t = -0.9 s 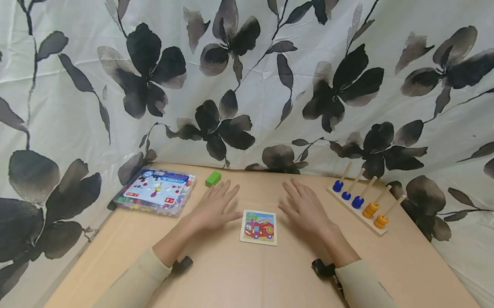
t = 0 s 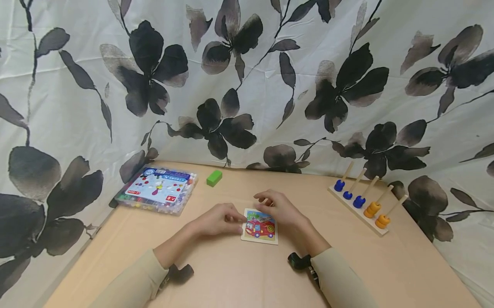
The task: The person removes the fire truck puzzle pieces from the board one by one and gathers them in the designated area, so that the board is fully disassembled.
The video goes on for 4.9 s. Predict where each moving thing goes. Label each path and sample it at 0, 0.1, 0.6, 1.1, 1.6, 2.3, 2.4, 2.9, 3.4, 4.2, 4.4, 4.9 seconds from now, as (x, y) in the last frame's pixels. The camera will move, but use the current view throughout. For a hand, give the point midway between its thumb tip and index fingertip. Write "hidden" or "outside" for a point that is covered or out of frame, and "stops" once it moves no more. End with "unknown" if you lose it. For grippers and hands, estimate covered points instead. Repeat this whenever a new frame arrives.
right hand: (254, 203) (253, 204) (249, 212) (249, 214) (248, 214) (247, 216) (248, 216) (248, 216) (248, 215) (251, 213) (252, 212) (255, 208)

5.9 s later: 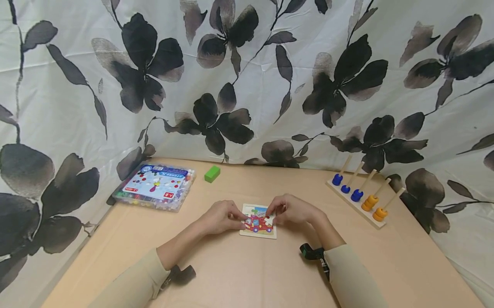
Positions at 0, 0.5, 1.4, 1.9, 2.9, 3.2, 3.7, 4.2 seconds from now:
green and blue corner puzzle piece: (269, 220) (271, 217) (281, 207) (284, 204) (294, 205) stops
right hand: (269, 220) (270, 220) (282, 203) (286, 203) (293, 204) stops

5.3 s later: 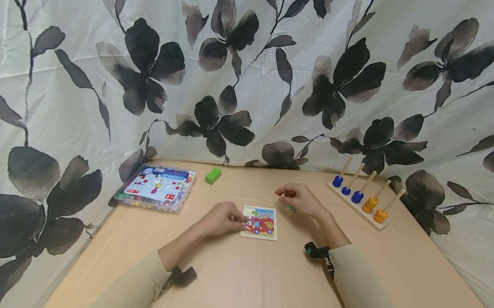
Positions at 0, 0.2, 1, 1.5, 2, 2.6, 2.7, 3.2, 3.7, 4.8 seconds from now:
right hand: (277, 197) (273, 198) (258, 206) (255, 212) (253, 214) (253, 214) (253, 214) (253, 214) (254, 213) (258, 210)

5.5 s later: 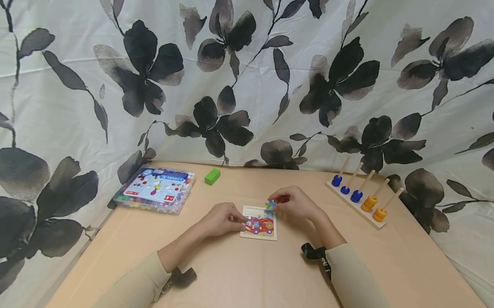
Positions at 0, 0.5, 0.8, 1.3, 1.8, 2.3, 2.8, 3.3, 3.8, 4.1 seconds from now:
blue and green edge puzzle piece: (270, 204) (281, 201) (288, 200) (296, 200) (301, 203) (304, 205) stops
right hand: (270, 205) (281, 201) (288, 199) (297, 198) (301, 201) (304, 204) stops

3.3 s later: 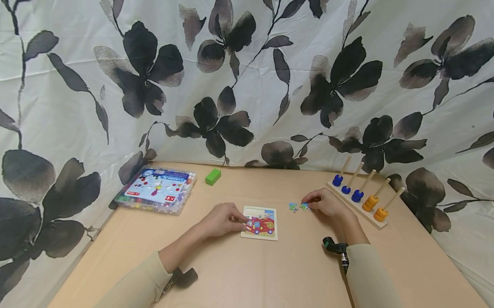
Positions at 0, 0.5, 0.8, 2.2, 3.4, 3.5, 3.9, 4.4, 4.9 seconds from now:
right hand: (305, 205) (305, 205) (306, 204) (280, 200) (265, 217) stops

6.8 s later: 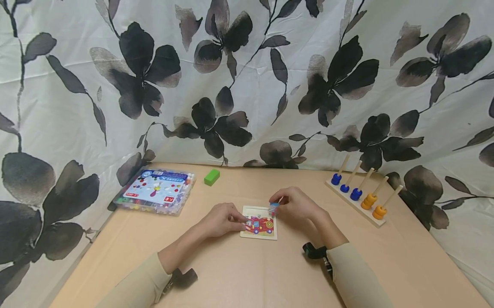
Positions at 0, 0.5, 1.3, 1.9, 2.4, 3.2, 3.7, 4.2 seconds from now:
blue corner puzzle piece: (274, 207) (281, 202) (297, 198) (307, 198) (315, 198) (319, 204) stops
right hand: (272, 207) (279, 203) (295, 197) (307, 197) (316, 197) (319, 203) stops

